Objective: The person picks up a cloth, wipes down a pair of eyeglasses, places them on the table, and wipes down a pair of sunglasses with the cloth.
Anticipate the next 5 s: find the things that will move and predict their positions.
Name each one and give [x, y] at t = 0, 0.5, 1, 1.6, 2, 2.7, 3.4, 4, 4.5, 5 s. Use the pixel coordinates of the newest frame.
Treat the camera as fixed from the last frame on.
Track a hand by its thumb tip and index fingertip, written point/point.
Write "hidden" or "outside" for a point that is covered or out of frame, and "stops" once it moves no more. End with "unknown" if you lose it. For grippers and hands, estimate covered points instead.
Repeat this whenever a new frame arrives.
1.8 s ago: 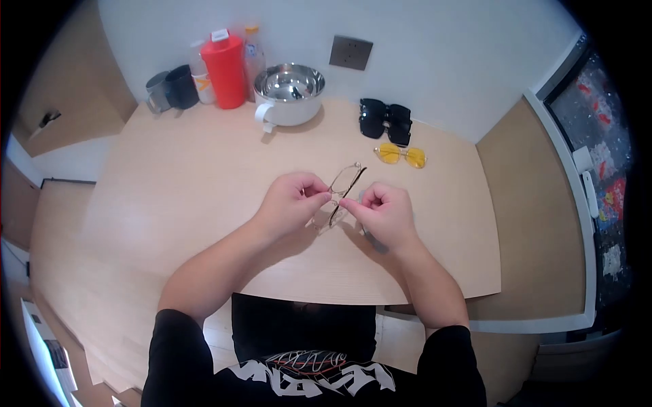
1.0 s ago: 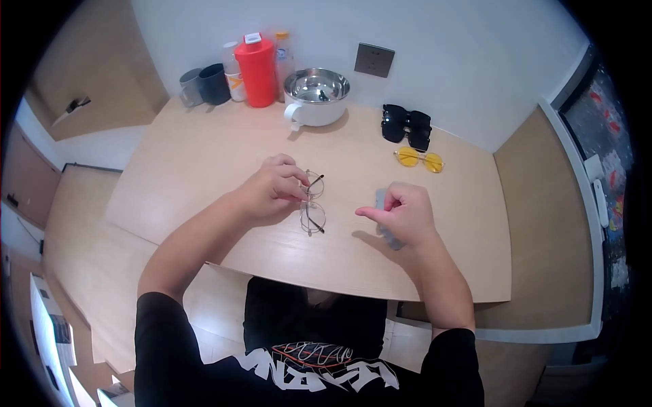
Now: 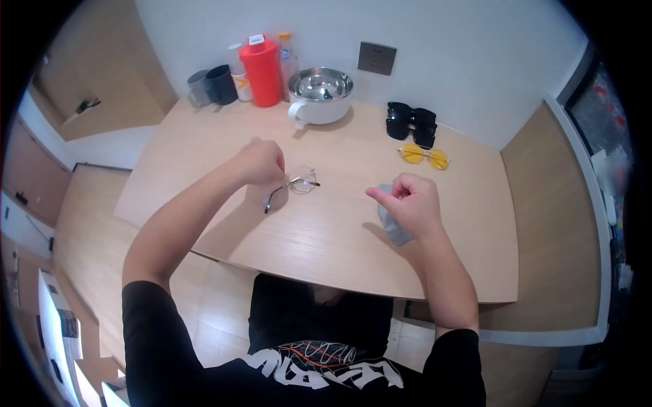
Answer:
clear wire-frame eyeglasses: [289, 186] [251, 163] [236, 143] stops
yellow-lens sunglasses: [425, 157] [425, 157] [425, 157] [425, 157] [419, 156] [415, 166] [413, 155] [399, 164] [363, 199] [352, 207]
gray cleaning cloth: [393, 224] [393, 224] [393, 224] [393, 224] [393, 224] [393, 224] [381, 202] [383, 208] [385, 219] [385, 219]
left hand: [280, 177]/[276, 175] [245, 152]/[245, 151] [232, 133]/[232, 132] [254, 137]/[264, 130] [350, 196]/[365, 180] [342, 194]/[348, 174] [351, 194]/[361, 182] [351, 194]/[357, 188] [350, 201]/[362, 200] [346, 201]/[356, 197]
right hand: [371, 194]/[399, 203] [373, 192]/[398, 201] [377, 188]/[400, 198] [435, 155]/[437, 158] [433, 149]/[431, 145] [423, 162]/[421, 161] [427, 154]/[424, 145] [411, 170]/[413, 154] [376, 202]/[373, 169] [366, 212]/[360, 183]

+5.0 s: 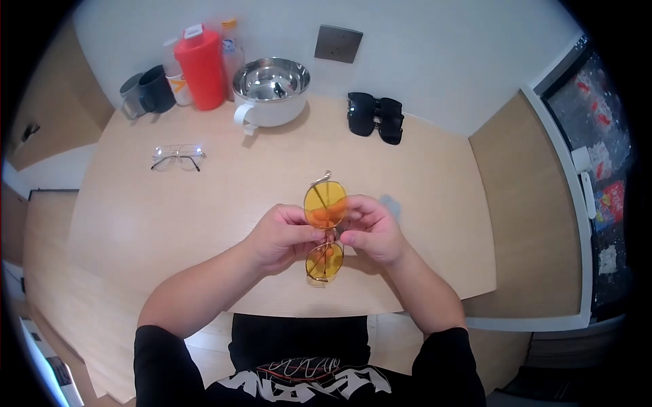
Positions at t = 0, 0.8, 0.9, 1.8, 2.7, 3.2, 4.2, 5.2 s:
yellow-lens sunglasses: [325, 234] [300, 221] [303, 223] [313, 228] [330, 231] stops
gray cleaning cloth: [389, 210] [349, 219] [349, 222] [356, 223] [351, 230] stops
left hand: [318, 231]/[329, 224] [304, 216]/[309, 212] [304, 217]/[311, 212] [305, 224]/[321, 214] [319, 238]/[340, 215] [296, 216]/[342, 222] [296, 220]/[344, 229] [295, 215]/[344, 225]
right hand: [343, 240]/[332, 207] [352, 218]/[344, 197] [351, 222]/[342, 205] [354, 210]/[358, 202] [347, 217]/[353, 204] [340, 216]/[353, 209] [335, 216]/[354, 220] [360, 191]/[343, 212]

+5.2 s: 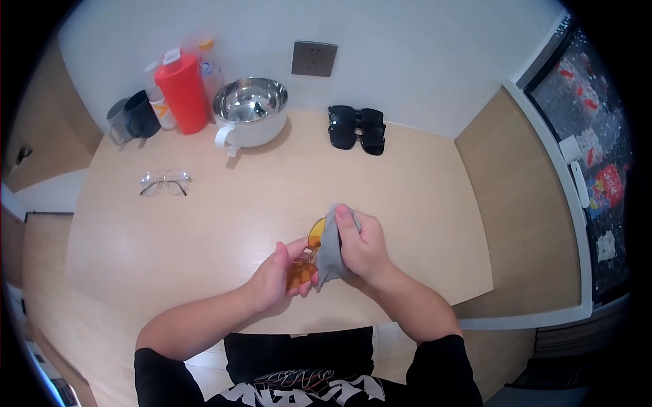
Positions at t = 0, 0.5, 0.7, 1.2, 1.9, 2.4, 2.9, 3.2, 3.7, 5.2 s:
left hand: [276, 237]/[328, 242] [265, 232]/[324, 243] [271, 239]/[326, 246] [268, 241]/[325, 243] [263, 231]/[324, 248] [258, 231]/[324, 240] [258, 226]/[320, 236] [261, 231]/[326, 241] [253, 229]/[316, 233] [256, 225]/[319, 233]
right hand: [340, 208]/[325, 229] [342, 209]/[330, 229] [322, 221]/[324, 232] [317, 227]/[325, 234] [311, 241]/[334, 224] [319, 226]/[336, 219] [310, 237]/[318, 230] [320, 232]/[331, 226] [303, 262]/[303, 236] [306, 255]/[320, 239]

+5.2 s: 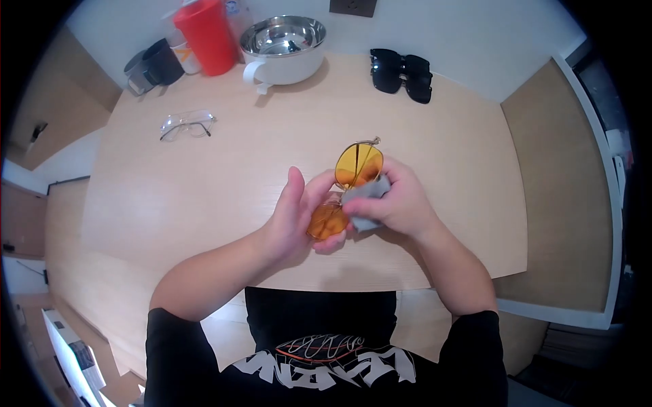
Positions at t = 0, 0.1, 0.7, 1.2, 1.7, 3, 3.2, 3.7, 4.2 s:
gray cleaning cloth: [367, 200] [360, 210] [381, 194] [357, 207] [369, 205] [361, 205] [365, 205] [372, 200] [367, 204]
left hand: [287, 159]/[361, 176] [287, 157]/[360, 176] [283, 161]/[359, 178] [281, 160]/[351, 169] [273, 162]/[352, 171] [283, 163]/[353, 171] stops
right hand: [346, 200]/[362, 183] [342, 207]/[357, 188] [359, 185]/[370, 173] [336, 207]/[349, 193] [348, 188]/[358, 184] [337, 199]/[346, 188] [343, 195]/[351, 182] [347, 192]/[353, 171] [345, 198]/[350, 179]

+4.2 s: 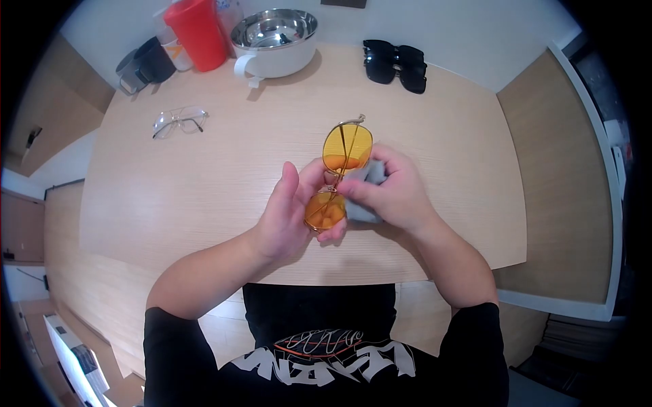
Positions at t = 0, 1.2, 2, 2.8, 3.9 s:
yellow-lens sunglasses: [336, 180] [304, 206] [304, 197] [297, 191] [304, 198]
gray cleaning cloth: [364, 193] [341, 217] [320, 226] [329, 213] [334, 211]
left hand: [275, 156]/[352, 163] [266, 140]/[313, 168] [261, 136]/[308, 159] [259, 136]/[305, 154] [286, 138]/[327, 175]
right hand: [340, 188]/[346, 168] [334, 211]/[336, 198] [307, 228]/[324, 185] [311, 221]/[337, 164] [317, 212]/[339, 156]

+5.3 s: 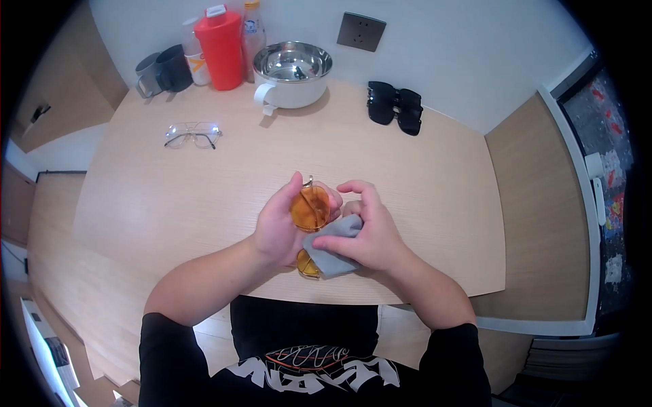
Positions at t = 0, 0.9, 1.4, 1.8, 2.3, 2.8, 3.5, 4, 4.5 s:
yellow-lens sunglasses: [311, 232] [311, 235] [308, 234] [319, 219] [340, 199] [343, 195] [334, 201] [344, 208] [346, 211]
gray cleaning cloth: [334, 245] [338, 244] [336, 247] [341, 251] [350, 236] [345, 243] [374, 240] [366, 235] [406, 203]
left hand: [294, 172]/[324, 204] [301, 180]/[330, 211] [289, 174]/[322, 205] [285, 172]/[323, 189] [333, 205]/[338, 203] [335, 211]/[337, 202] [324, 199]/[320, 194] [333, 212]/[332, 200] [331, 215]/[327, 206]
right hand: [320, 240]/[342, 192] [325, 244]/[345, 189] [323, 245]/[338, 207] [330, 239]/[337, 232] [343, 221]/[341, 212] [345, 220]/[337, 209] [362, 213]/[360, 212] [353, 208]/[355, 206] [423, 169]/[419, 167]

